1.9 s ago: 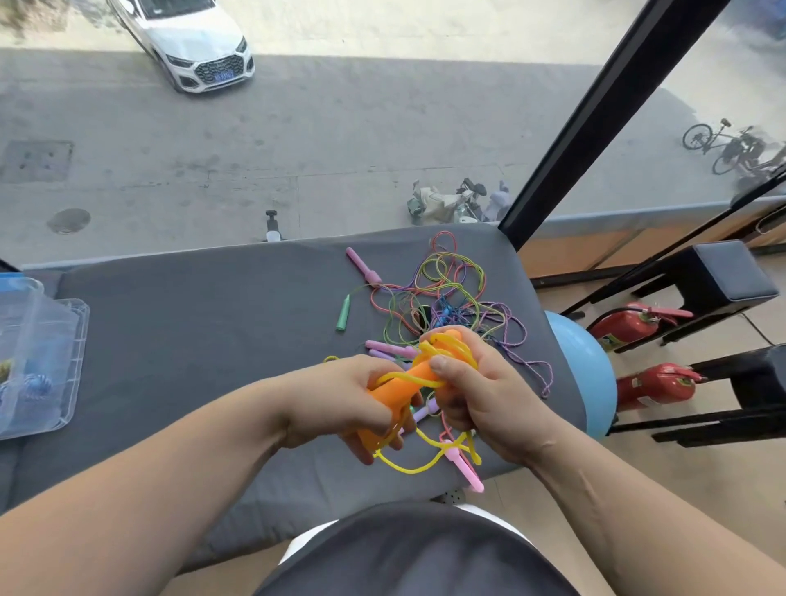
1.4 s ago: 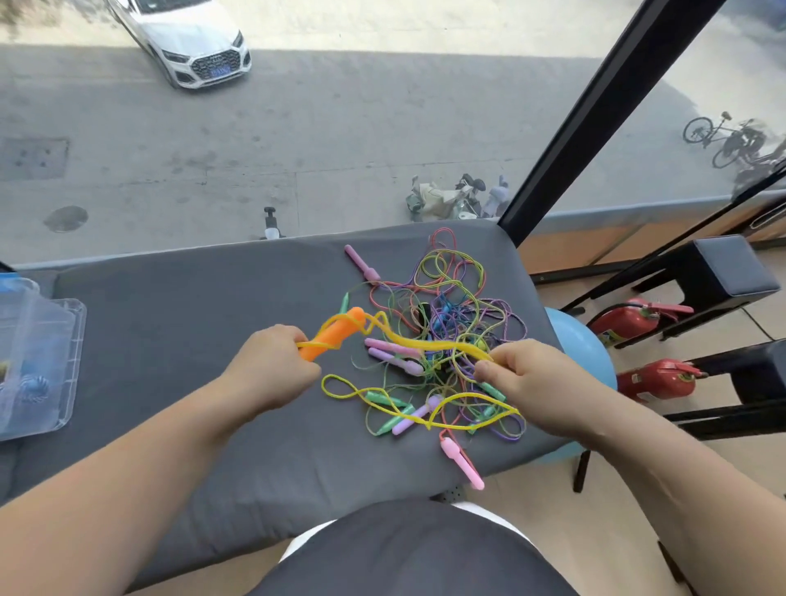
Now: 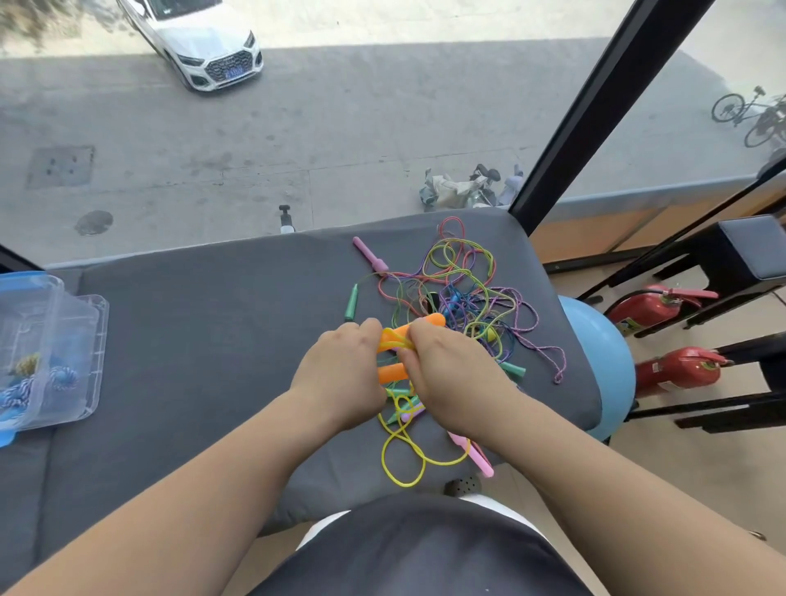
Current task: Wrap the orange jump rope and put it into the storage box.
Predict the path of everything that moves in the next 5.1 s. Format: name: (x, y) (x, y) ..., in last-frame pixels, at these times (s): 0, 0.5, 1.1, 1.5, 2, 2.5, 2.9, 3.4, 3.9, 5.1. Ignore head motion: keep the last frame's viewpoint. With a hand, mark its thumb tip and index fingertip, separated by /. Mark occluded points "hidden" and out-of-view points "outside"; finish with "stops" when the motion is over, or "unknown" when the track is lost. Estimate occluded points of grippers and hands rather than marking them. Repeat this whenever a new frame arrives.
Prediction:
orange-handled jump rope with yellow cord: (395, 350) (407, 353) (421, 366) (406, 360) (375, 353) (337, 339) (389, 356) (373, 336) (374, 311) (402, 377)
left hand: (372, 369)/(368, 347) (391, 389)/(406, 354) (401, 403)/(400, 377) (397, 378)/(400, 322) (392, 344)/(400, 339) (340, 345)/(338, 349) (377, 364)/(373, 357) (408, 341)/(394, 333) (409, 290)/(398, 286) (398, 382)/(394, 359)
right hand: (398, 346)/(415, 353) (421, 365)/(445, 389) (414, 380)/(424, 305) (431, 368)/(429, 348) (370, 396)/(391, 372) (470, 351)/(488, 380) (400, 363)/(417, 362) (401, 323)/(415, 358) (384, 349)/(403, 315) (431, 368)/(413, 358)

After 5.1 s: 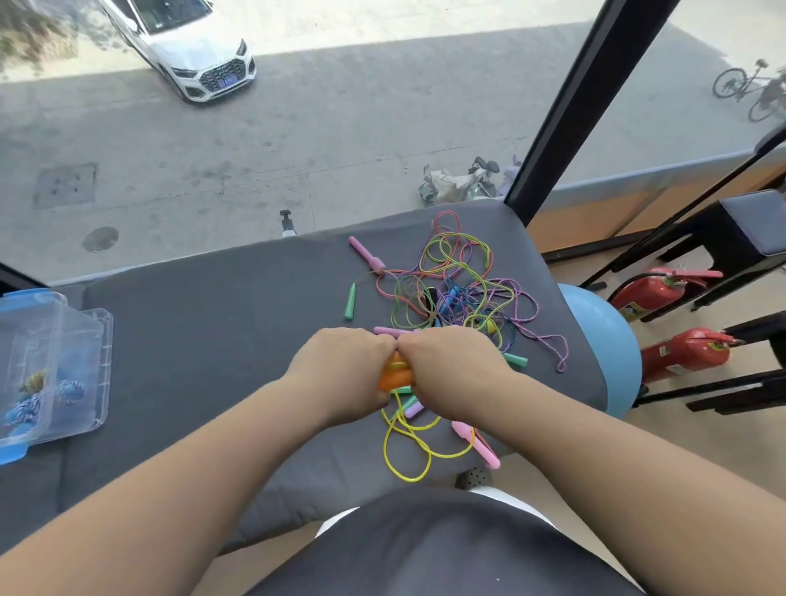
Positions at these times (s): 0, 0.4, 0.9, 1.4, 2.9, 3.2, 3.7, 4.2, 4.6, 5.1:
orange-handled jump rope with yellow cord: (395, 372) (410, 363) (411, 369) (409, 368) (396, 358) (417, 435) (389, 355) (404, 371) (417, 433) (389, 348)
left hand: (391, 377)/(386, 354) (409, 380)/(406, 342) (412, 391)/(412, 370) (402, 388)/(399, 376) (398, 387)/(392, 371) (399, 457)/(399, 436) (381, 381)/(376, 371) (408, 413)/(412, 393) (399, 448)/(389, 428) (384, 377)/(378, 366)
right hand: (424, 362)/(406, 352) (428, 362)/(419, 350) (442, 342)/(431, 335) (444, 352)/(450, 348) (443, 363)/(448, 366) (449, 388)/(452, 386) (412, 360)/(436, 363) (446, 374)/(449, 379) (431, 372)/(434, 360) (415, 360)/(431, 367)

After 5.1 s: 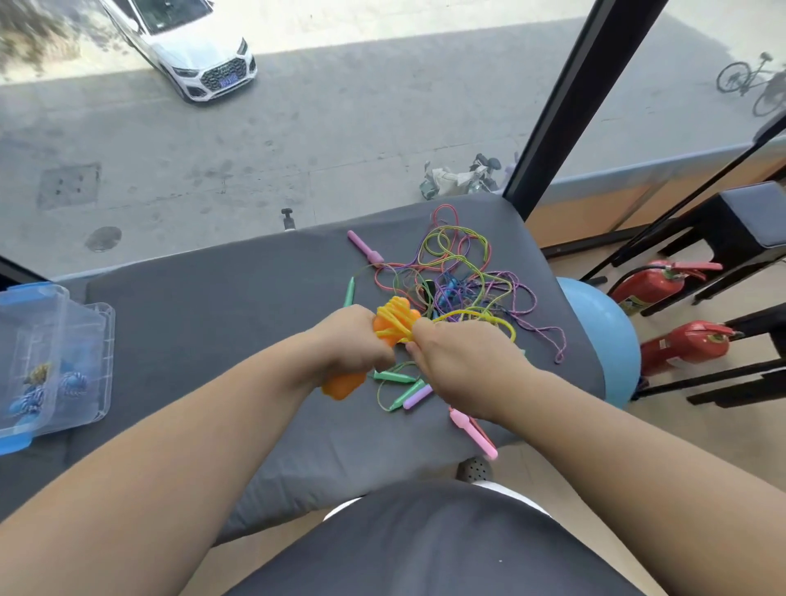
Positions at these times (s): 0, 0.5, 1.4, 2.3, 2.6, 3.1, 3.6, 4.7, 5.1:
orange-handled jump rope with yellow cord: (384, 332) (381, 322) (412, 414) (416, 324) (421, 321) (427, 332) (438, 308) (556, 284) (596, 291)
left hand: (380, 361)/(373, 350) (387, 352)/(383, 336) (396, 437)/(395, 418) (417, 332)/(399, 340) (419, 344)/(407, 332) (443, 367)/(444, 345) (443, 341)/(416, 273) (571, 324)/(542, 287) (623, 321)/(593, 295)
right hand: (409, 343)/(425, 350) (453, 329)/(471, 346) (433, 348)/(450, 347) (415, 336)/(434, 349) (448, 345)/(465, 360) (449, 318)/(425, 267) (449, 285)/(456, 297) (583, 277)/(572, 268) (632, 296)/(613, 312)

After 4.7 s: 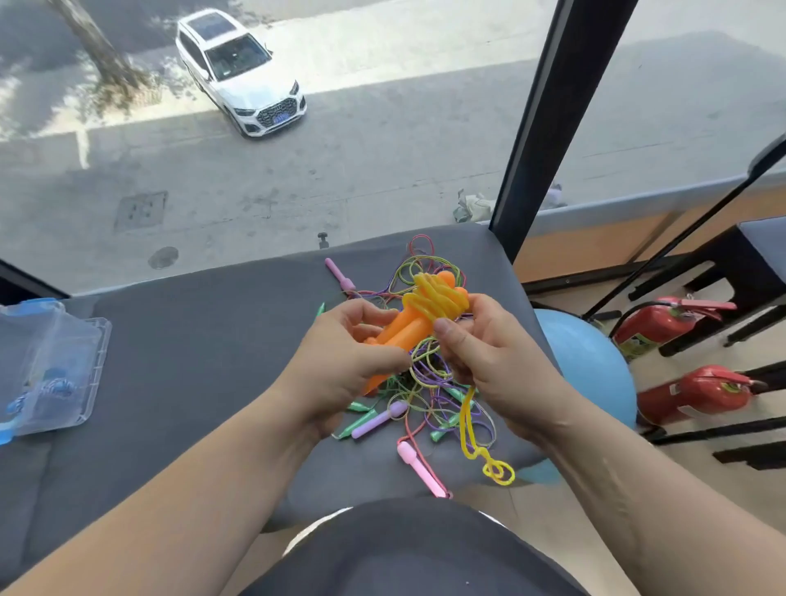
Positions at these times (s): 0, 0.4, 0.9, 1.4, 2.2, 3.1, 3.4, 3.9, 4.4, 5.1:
orange-handled jump rope with yellow cord: (411, 326) (440, 335) (444, 408) (418, 387) (417, 335) (404, 385) (393, 353) (398, 322) (392, 313) (426, 415)
left hand: (415, 368)/(403, 328) (434, 369)/(439, 339) (422, 434)/(435, 400) (408, 400)/(406, 367) (415, 366)/(401, 347) (392, 406)/(379, 390) (391, 372)/(380, 352) (394, 345)/(378, 332) (389, 325)/(381, 316) (410, 431)/(404, 405)
right hand: (437, 320)/(436, 310) (485, 341)/(476, 356) (463, 376)/(461, 376) (434, 354)/(443, 362) (465, 366)/(467, 368) (394, 348)/(422, 355) (417, 332)/(418, 344) (434, 358)/(417, 344) (431, 339)/(443, 345) (427, 371)/(434, 371)

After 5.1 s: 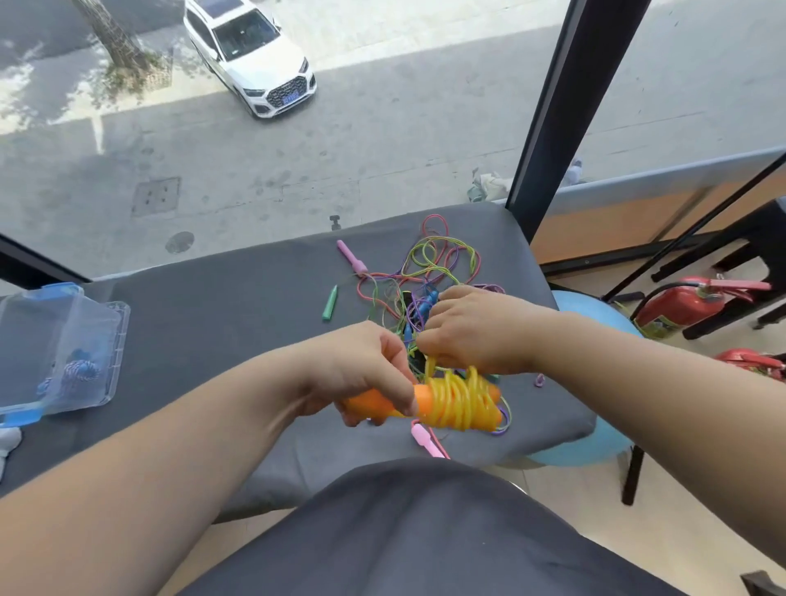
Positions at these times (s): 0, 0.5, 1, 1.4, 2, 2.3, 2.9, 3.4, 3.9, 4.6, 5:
orange-handled jump rope with yellow cord: (430, 401) (385, 338) (415, 300) (408, 318) (421, 366) (419, 382) (426, 380) (437, 371) (454, 361) (455, 356) (436, 363)
left hand: (412, 417)/(407, 390) (388, 346)/(373, 331) (405, 324)/(446, 313) (398, 314)/(455, 320) (439, 359)/(428, 330) (421, 355)/(429, 340) (430, 366)/(429, 338) (441, 356)/(440, 323) (464, 352)/(460, 333) (456, 349)/(438, 350) (446, 341)/(447, 347)
right hand: (432, 355)/(440, 355) (415, 325)/(414, 329) (449, 332)/(441, 329) (417, 383)/(431, 328) (415, 353)/(423, 368) (474, 325)/(453, 350) (448, 316)/(433, 330) (456, 318)/(447, 314) (482, 313)/(474, 307) (475, 321)/(477, 315) (456, 305)/(480, 314)

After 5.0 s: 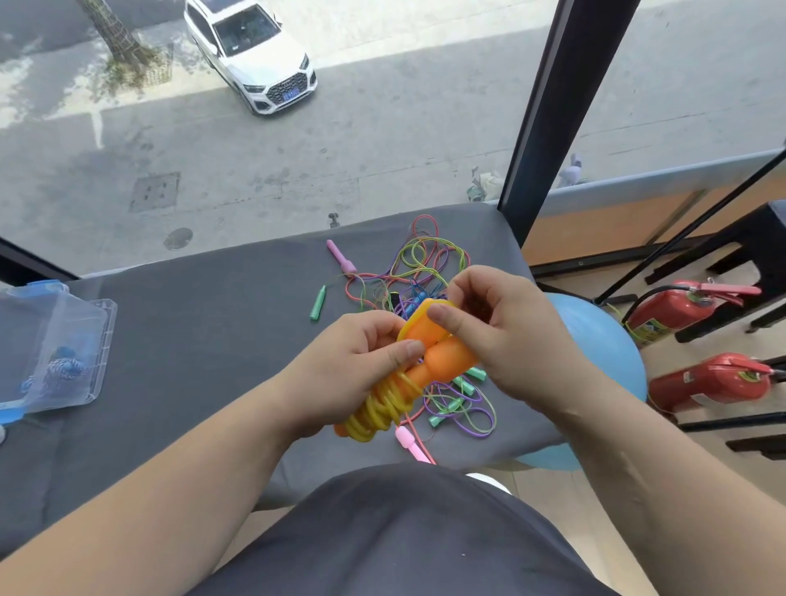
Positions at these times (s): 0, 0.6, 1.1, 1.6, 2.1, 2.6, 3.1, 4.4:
orange-handled jump rope with yellow cord: (408, 369) (391, 365) (399, 370) (405, 369) (363, 357) (146, 426) outside outside
left hand: (418, 346)/(421, 351) (407, 304)/(419, 324) (412, 313)/(414, 330) (413, 311)/(416, 324) (362, 304)/(366, 316) (118, 379)/(135, 387) outside outside
right hand: (428, 310)/(453, 319) (419, 318)/(441, 305) (427, 319)/(444, 294) (405, 350)/(419, 289) (382, 322)/(396, 277) (152, 397)/(175, 358) outside outside/(4, 323)

